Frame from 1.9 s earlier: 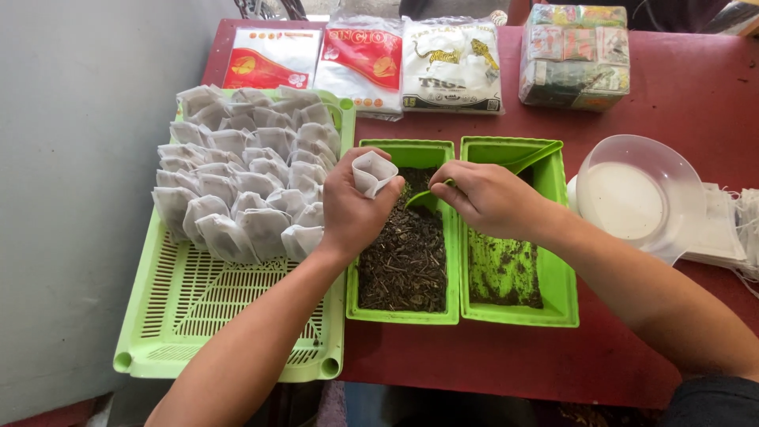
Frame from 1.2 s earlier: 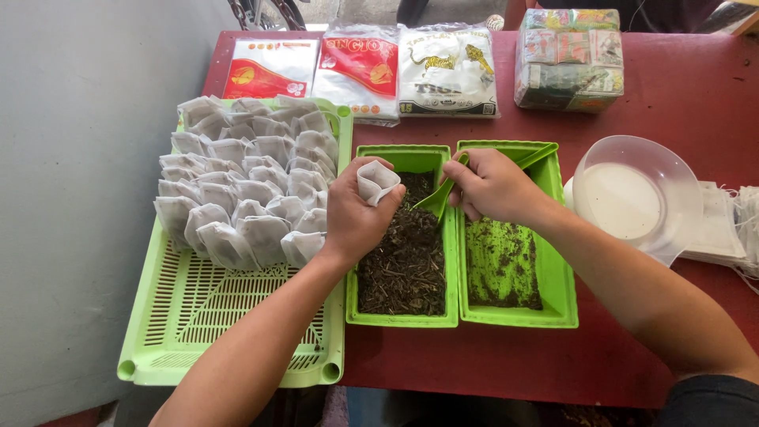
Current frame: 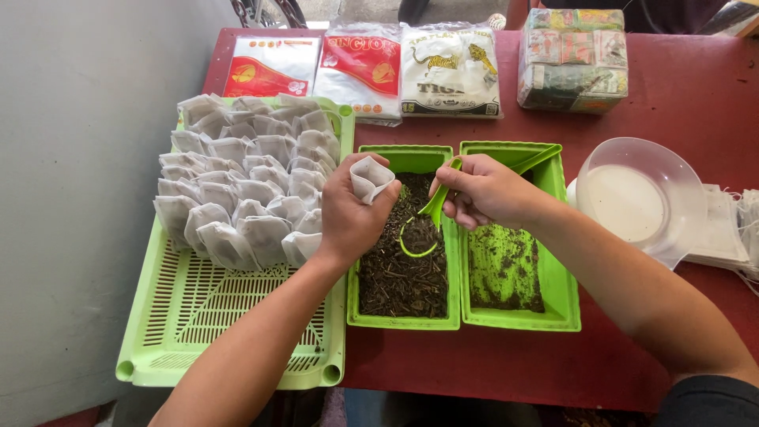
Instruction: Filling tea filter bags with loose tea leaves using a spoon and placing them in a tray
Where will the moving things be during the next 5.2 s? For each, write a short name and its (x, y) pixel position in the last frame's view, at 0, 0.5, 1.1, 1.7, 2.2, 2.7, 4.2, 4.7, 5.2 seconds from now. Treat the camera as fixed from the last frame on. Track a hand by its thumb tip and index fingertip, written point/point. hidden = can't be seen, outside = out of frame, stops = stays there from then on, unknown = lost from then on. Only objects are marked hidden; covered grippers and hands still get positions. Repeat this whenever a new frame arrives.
white tea filter bag: (370, 179) (371, 179) (376, 183) (400, 202) (409, 214) (407, 213) (409, 217) (416, 219) (413, 213)
green plastic spoon: (432, 210) (431, 212) (434, 206) (459, 190) (470, 180) (464, 180) (454, 185) (449, 199) (438, 201)
left hand: (396, 182)/(387, 168) (395, 186)/(383, 160) (402, 190)/(391, 162) (412, 208)/(411, 187) (411, 215)/(418, 199) (412, 214)/(415, 200) (421, 222)/(414, 203) (437, 229)/(425, 204) (450, 227)/(433, 174)
right hand: (438, 172)/(436, 189) (434, 175)/(434, 192) (441, 169)/(437, 184) (479, 150)/(467, 170) (492, 139)/(480, 160) (485, 140)/(475, 161) (471, 159)/(464, 176) (447, 193)/(440, 200) (443, 222)/(439, 215)

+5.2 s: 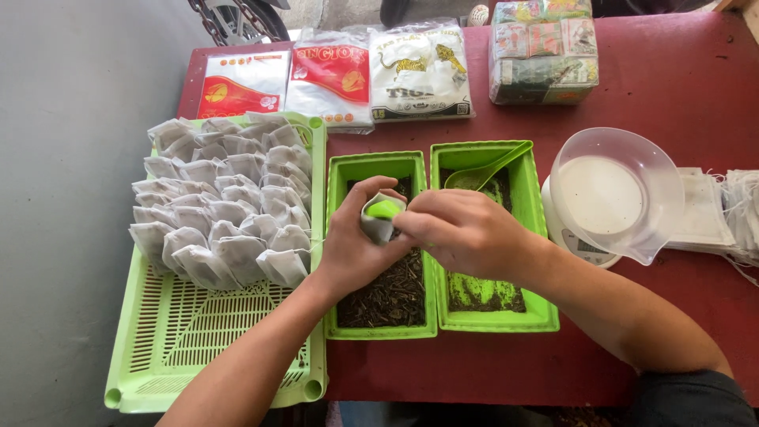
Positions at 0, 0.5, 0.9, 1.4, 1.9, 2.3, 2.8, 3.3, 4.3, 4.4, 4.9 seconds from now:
white tea filter bag: (379, 223) (373, 222) (386, 222) (360, 208) (344, 202) (353, 206) (360, 206) (362, 207) (332, 196) (331, 197) (345, 199)
green plastic spoon: (395, 212) (400, 210) (421, 192) (402, 176) (396, 182) (391, 184) (391, 201) (396, 210) (407, 207) (406, 208) (409, 200)
left hand: (419, 234)/(397, 183) (400, 229)/(379, 201) (405, 235)/(390, 210) (385, 206)/(370, 203) (376, 196)/(360, 195) (378, 201)/(363, 202) (383, 205)/(367, 202) (382, 205)/(367, 202) (355, 189)/(342, 190) (355, 187)/(344, 188) (365, 197)/(354, 193)
right hand: (401, 234)/(397, 227) (414, 234)/(406, 222) (437, 195)/(426, 188) (408, 189)/(408, 182) (405, 200)/(408, 188) (406, 209)/(399, 199) (399, 210)/(407, 209) (397, 191)/(417, 216) (409, 171)/(408, 188) (407, 173)/(405, 191) (415, 163)/(412, 179)

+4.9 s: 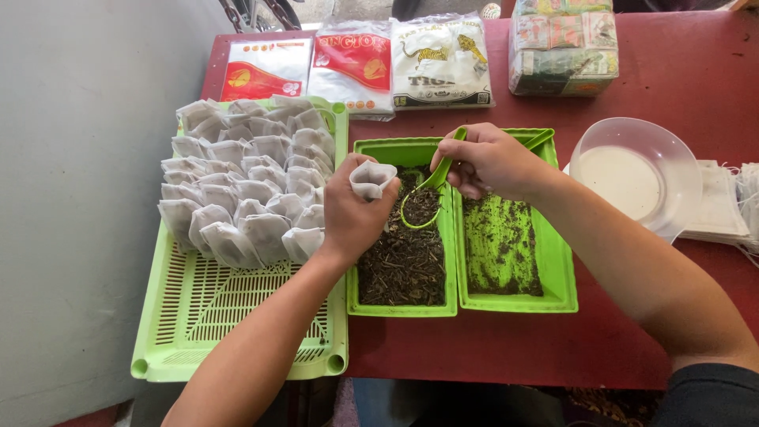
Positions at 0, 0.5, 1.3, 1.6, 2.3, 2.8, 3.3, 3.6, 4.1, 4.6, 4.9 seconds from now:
white tea filter bag: (371, 180) (385, 187) (397, 203) (403, 206) (394, 198) (388, 194) (394, 191) (388, 193) stops
green plastic spoon: (433, 183) (456, 165) (462, 156) (464, 160) (432, 179) (430, 186) (447, 164) (457, 156) (475, 149) (447, 170) (445, 160)
left hand: (391, 178)/(381, 174) (401, 188)/(387, 177) (407, 212)/(408, 167) (420, 216)/(413, 173) (413, 206)/(405, 175) (405, 198)/(398, 172) (430, 214)/(396, 146) (413, 198)/(390, 149) (403, 191)/(387, 153) (404, 193)/(394, 162) (404, 191)/(391, 160)
right hand: (440, 146)/(436, 163) (470, 132)/(460, 151) (469, 139)/(456, 154) (463, 148)/(450, 165) (419, 212)/(404, 199) (419, 219)/(401, 210) (438, 196)/(419, 186) (448, 195)/(428, 183) (463, 152)/(450, 150) (444, 153)/(442, 137) (447, 156)/(448, 123)

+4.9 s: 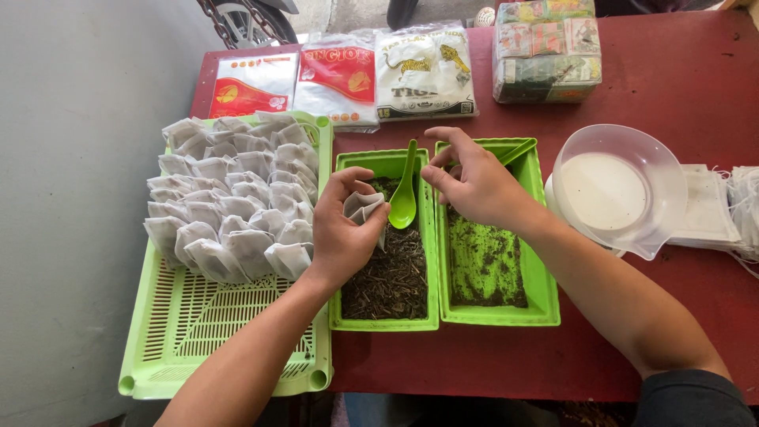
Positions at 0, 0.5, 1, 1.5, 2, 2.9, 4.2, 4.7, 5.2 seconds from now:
white tea filter bag: (363, 209) (376, 222) (386, 224) (406, 224) (406, 215) (408, 205) (401, 192) (391, 192) (382, 196)
left hand: (383, 205)/(369, 175) (395, 219)/(384, 182) (419, 238)/(395, 179) (422, 249)/(415, 232) (424, 234)/(416, 231) (421, 221)/(416, 222) (414, 228)/(409, 220) (409, 229)/(399, 234) (401, 229)/(392, 241)
right hand: (424, 170)/(427, 136) (398, 220)/(383, 209) (403, 208)/(399, 208) (417, 198)/(413, 166) (429, 205)/(425, 205) (422, 200)/(418, 195) (400, 211)/(406, 213) (407, 219)/(420, 235) (404, 202)/(412, 231)

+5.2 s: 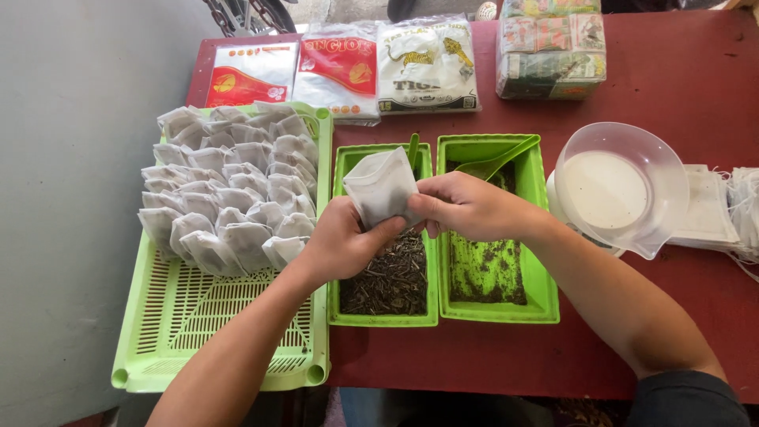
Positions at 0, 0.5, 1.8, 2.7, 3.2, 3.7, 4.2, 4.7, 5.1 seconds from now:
white tea filter bag: (383, 191) (382, 186) (404, 208) (499, 183) (583, 181) (641, 161) (613, 156) (601, 150) (594, 153)
left hand: (402, 224)/(392, 237) (403, 220)/(386, 248) (406, 219)/(401, 239) (492, 188)/(487, 193) (568, 176)/(559, 187) (629, 164)/(618, 160) (590, 163)/(576, 154) (577, 155)/(567, 140) (572, 159)/(559, 146)
right hand: (405, 197)/(412, 226) (403, 206)/(414, 221) (416, 210)/(408, 223) (492, 187)/(491, 199) (581, 186)/(597, 194) (660, 160)/(660, 157) (633, 151)/(631, 149) (632, 142)/(633, 140) (623, 143)/(621, 131)

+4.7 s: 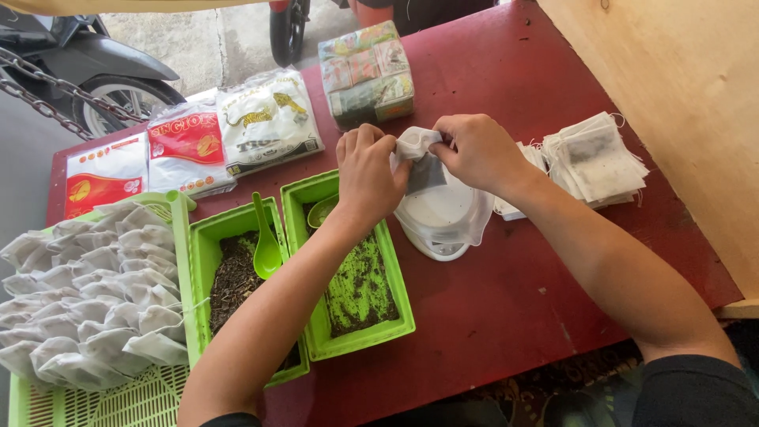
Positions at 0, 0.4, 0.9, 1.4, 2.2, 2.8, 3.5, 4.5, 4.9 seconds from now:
left hand: (408, 166)/(393, 156) (407, 170)/(392, 162) (398, 162)/(383, 121) (358, 240)/(363, 205) (345, 254)/(346, 222) (346, 253)/(347, 226) (347, 253)/(346, 223) (398, 157)/(385, 108) (405, 145)/(405, 133)
right hand: (437, 146)/(437, 144) (433, 148)/(428, 138) (437, 139)/(431, 117) (344, 251)/(340, 246) (332, 269)/(328, 249) (338, 272)/(332, 252) (339, 267)/(333, 248) (436, 158)/(428, 150) (421, 148)/(418, 119)

